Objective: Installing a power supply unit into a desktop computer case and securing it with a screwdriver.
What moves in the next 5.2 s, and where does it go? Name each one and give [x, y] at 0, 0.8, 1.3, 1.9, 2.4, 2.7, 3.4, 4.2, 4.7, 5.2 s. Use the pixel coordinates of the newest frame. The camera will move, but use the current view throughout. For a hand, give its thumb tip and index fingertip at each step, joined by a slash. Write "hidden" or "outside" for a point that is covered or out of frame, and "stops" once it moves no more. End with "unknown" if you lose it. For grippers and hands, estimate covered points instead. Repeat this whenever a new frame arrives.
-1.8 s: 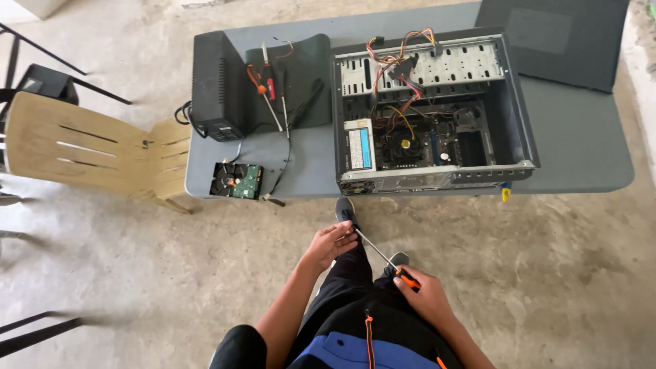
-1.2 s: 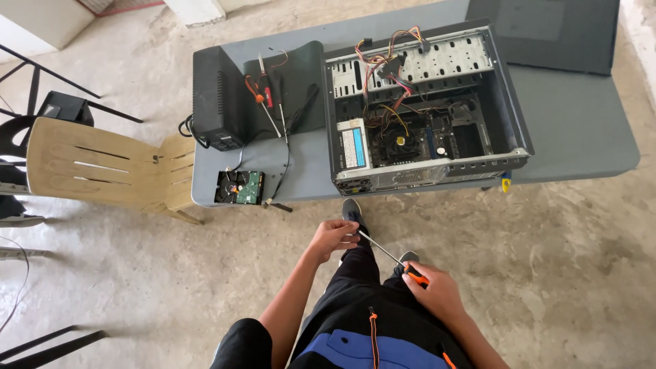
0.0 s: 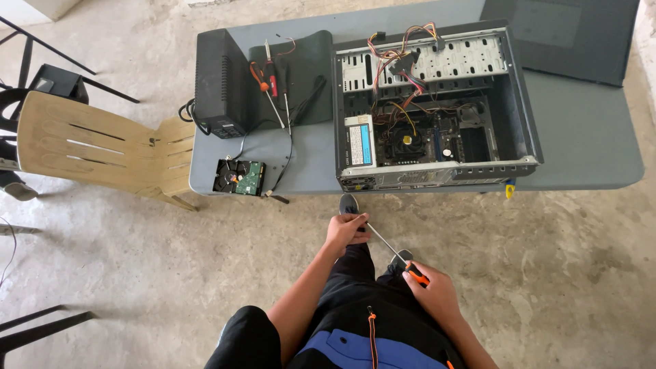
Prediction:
long screwdriver with orange and black handle: [405, 263] [406, 262] [394, 253] [390, 248] [389, 245] [383, 245] [390, 245] stops
small screw: [367, 222] [369, 219] [378, 197] [376, 196] [376, 194] hidden hidden hidden hidden hidden
left hand: [368, 214]/[367, 221] [368, 214]/[369, 220] [378, 196]/[378, 198] [377, 193]/[375, 195] [376, 196]/[373, 197] [370, 168]/[367, 172] [375, 136]/[365, 116] stops
right hand: [408, 274]/[408, 262] [407, 273]/[408, 262] [390, 259]/[394, 274] [384, 252]/[386, 266] [384, 249]/[384, 262] [381, 245]/[379, 249] [383, 246]/[389, 251] [393, 240]/[384, 252] stops

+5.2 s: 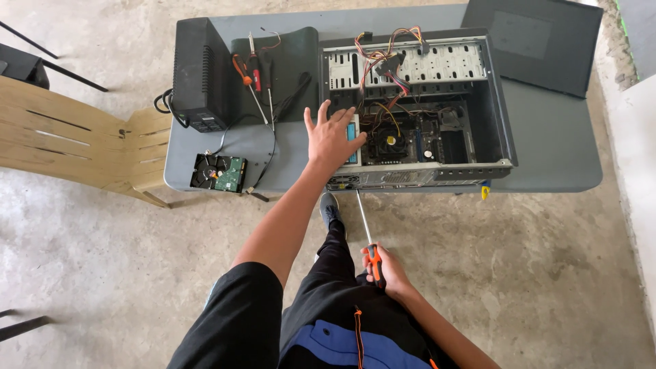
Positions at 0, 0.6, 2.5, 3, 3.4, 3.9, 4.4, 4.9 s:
long screwdriver with orange and black handle: [371, 245] [370, 244] [509, 144] hidden hidden hidden hidden hidden
right hand: [375, 240]/[363, 250] [372, 241]/[363, 250] [506, 148]/[512, 147] [519, 165]/[521, 159] [513, 173]/[515, 176] [511, 168]/[513, 171] stops

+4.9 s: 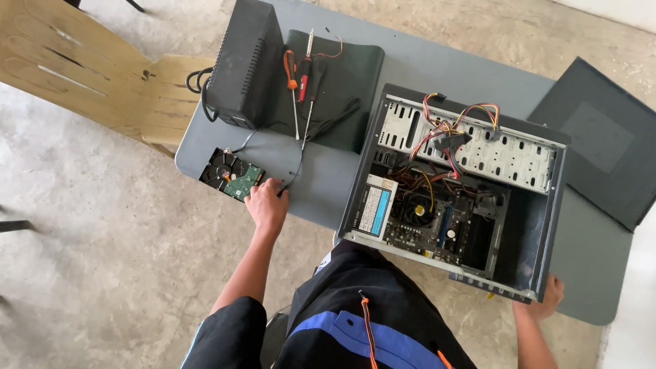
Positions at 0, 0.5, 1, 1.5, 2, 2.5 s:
left hand: [284, 192]/[279, 184] [294, 194]/[294, 192] [285, 183]/[279, 179] [286, 178]/[286, 180] [291, 181]/[288, 181] [282, 177]/[283, 181]

